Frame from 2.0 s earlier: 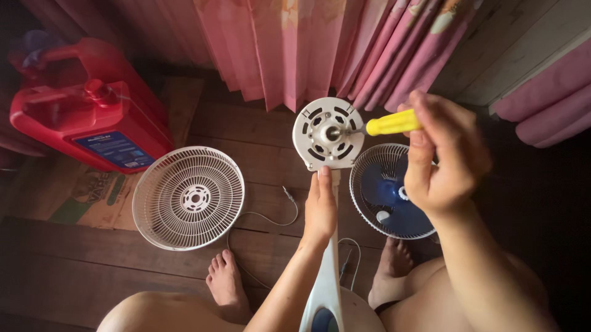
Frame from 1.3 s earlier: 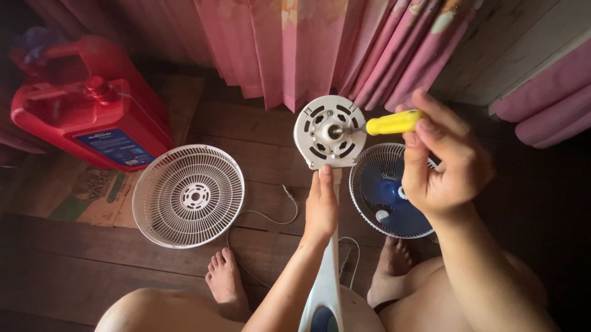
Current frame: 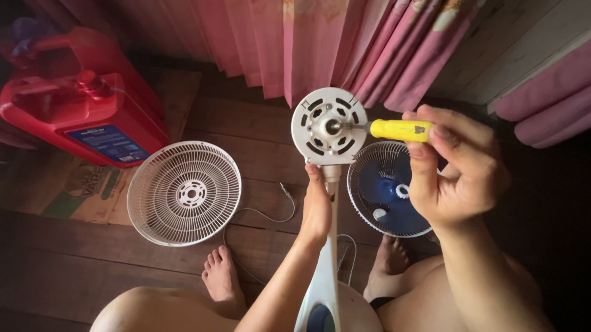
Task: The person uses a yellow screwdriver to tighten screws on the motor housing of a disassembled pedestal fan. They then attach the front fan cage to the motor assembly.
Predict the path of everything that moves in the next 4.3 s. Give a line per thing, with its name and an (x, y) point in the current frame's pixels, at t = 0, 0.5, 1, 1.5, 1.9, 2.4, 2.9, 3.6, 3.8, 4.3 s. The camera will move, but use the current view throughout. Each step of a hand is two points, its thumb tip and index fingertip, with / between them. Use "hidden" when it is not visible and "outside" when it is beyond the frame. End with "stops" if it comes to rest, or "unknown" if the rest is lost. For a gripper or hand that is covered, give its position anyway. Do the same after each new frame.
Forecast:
yellow screwdriver: (392, 129) (386, 133) (396, 121) (410, 127) (412, 124) (400, 123) (399, 127) (400, 131) (408, 123) (410, 133)
white pedestal fan body with motor housing: (329, 127) (334, 127) (334, 127) (338, 126) stops
left hand: (309, 166)/(326, 163) (318, 166)/(327, 159) (321, 167)/(329, 159) (323, 164)/(339, 173) (325, 164)/(339, 174) (325, 165)/(339, 175) (328, 166)/(341, 178) stops
right hand: (419, 142)/(439, 130) (397, 148)/(426, 136) (436, 133)/(446, 103) (442, 132)/(474, 112) (451, 134)/(488, 110) (433, 136)/(461, 115) (438, 140)/(461, 118) (440, 144)/(459, 110) (454, 133)/(469, 100) (444, 134)/(459, 100)

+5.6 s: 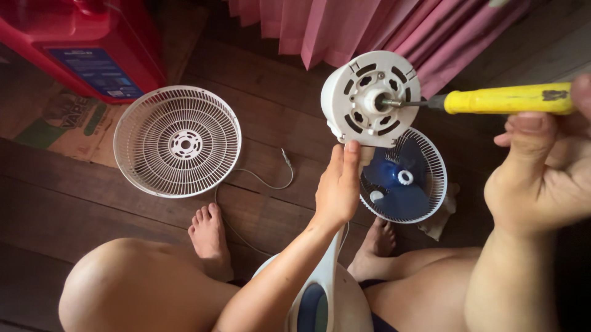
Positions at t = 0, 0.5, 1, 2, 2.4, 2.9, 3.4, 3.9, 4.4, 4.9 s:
yellow screwdriver: (482, 101) (486, 113) (488, 116) (517, 89) (517, 91) (534, 101) (516, 101) (524, 117) (529, 100) (542, 99)
white pedestal fan body with motor housing: (372, 101) (372, 101) (373, 100) (358, 97) (361, 99) (361, 101) (364, 103) (363, 105) stops
left hand: (350, 143)/(354, 161) (351, 144)/(355, 162) (351, 143)/(354, 163) (340, 138)/(348, 129) (344, 140)/(344, 132) (342, 144)/(344, 134) (345, 146)/(350, 136) (345, 147)/(349, 138) (345, 148)/(350, 140) (349, 149)/(354, 141)
right hand: (530, 130)/(566, 95) (542, 135)/(545, 109) (552, 135)/(549, 111) (526, 106)/(576, 53) (518, 99)/(585, 45) (543, 110)/outside (527, 112)/(563, 63) (496, 128)/outside (529, 96)/outside (539, 109)/outside

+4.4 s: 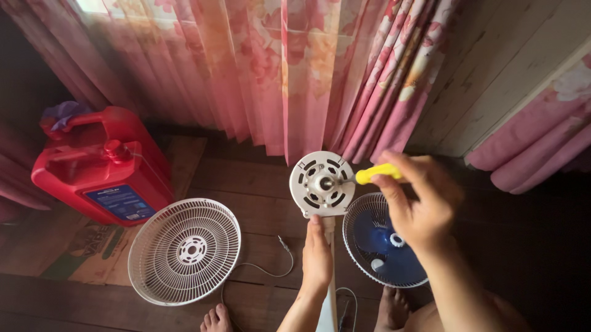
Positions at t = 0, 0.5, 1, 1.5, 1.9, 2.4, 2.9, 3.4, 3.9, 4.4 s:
yellow screwdriver: (372, 174) (364, 176) (370, 173) (377, 174) (368, 180) (356, 184) (387, 178) (374, 178) (380, 179) (392, 180)
left hand: (313, 218)/(321, 211) (315, 219)/(323, 211) (316, 219)/(325, 214) (316, 217)/(325, 212) (322, 216)/(333, 211) (319, 219)/(325, 209) stops
right hand: (374, 172)/(387, 148) (369, 180)/(373, 151) (391, 176)/(398, 144) (391, 174)/(405, 150) (390, 186)/(383, 164) (370, 189)/(367, 172) (398, 180)/(428, 161) (395, 186)/(400, 162) (395, 184)/(411, 165) (406, 179)/(443, 166)

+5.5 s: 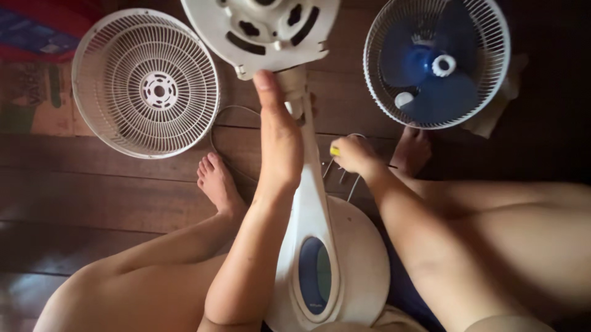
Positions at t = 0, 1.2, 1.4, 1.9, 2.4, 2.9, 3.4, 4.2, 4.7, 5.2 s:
yellow screwdriver: (334, 152) (365, 106) (420, 54) (468, 73) (515, 93) (494, 172) outside outside outside (585, 48)
white pedestal fan body with motor housing: (268, 32) (279, 51) (287, 23) outside outside outside outside outside outside outside
small metal screw: hidden hidden hidden (397, 19) (474, 16) (462, 102) (583, 1) outside outside outside
left hand: (257, 81)/(299, 71) (258, 71)/(303, 65) (276, 77)/(296, 48) (316, 71)/(321, 46) (299, 77)/(350, 58) (315, 85)/(361, 94) (316, 79)/(367, 65) (293, 66)/(346, 58) (290, 71)/(351, 50) (299, 74)/(350, 51)
right hand: (336, 160)/(335, 153) (340, 112)/(344, 109) (381, 55)/(388, 47) (403, 18)/(416, 12) (468, 38)/(491, 19) (452, 112)/(489, 88) (552, 25)/outside unknown

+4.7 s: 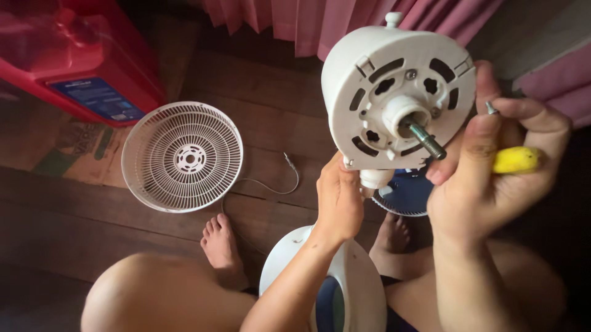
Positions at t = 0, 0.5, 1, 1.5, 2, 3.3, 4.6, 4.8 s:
yellow screwdriver: (514, 160) (498, 174) (458, 205) (454, 200) (442, 202) (430, 205) (456, 197) (581, 210)
small metal screw: (491, 108) (478, 122) (409, 156) (393, 155) (387, 153) hidden (380, 152) (380, 152)
right hand: (483, 118)/(499, 114) (475, 135)/(492, 124) (414, 163)/(427, 153) (408, 158)/(415, 149) (407, 155)/(411, 148) (405, 154)/(399, 140) (409, 164)/(421, 146) (505, 190)/(515, 170)

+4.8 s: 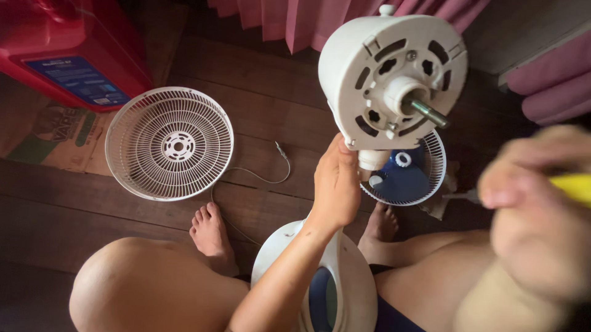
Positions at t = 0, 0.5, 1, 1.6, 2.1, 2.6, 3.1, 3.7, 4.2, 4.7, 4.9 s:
yellow screwdriver: (568, 187) (531, 203) (514, 185) (508, 180) (495, 177) (487, 183) (489, 165) (455, 171) (465, 167) (464, 176) (462, 166)
white pedestal fan body with motor housing: (393, 85) (372, 87) stops
left hand: (345, 143)/(368, 138) (336, 139)/(359, 151) (339, 138)/(362, 146) (341, 140)/(362, 141) (341, 139)/(362, 143) (340, 140)/(360, 141) (341, 140)/(363, 143) (337, 138)/(358, 139) stops
right hand: (500, 170)/(509, 152) (561, 239)/(581, 192) (564, 238)/(588, 166) (541, 225)/(576, 151) (523, 222)/(554, 165) (484, 213)/(530, 172) (477, 180)/(547, 145) (470, 211)/(558, 181) (498, 196)/(559, 187) (492, 198)/(585, 195) (494, 191)/(565, 181)

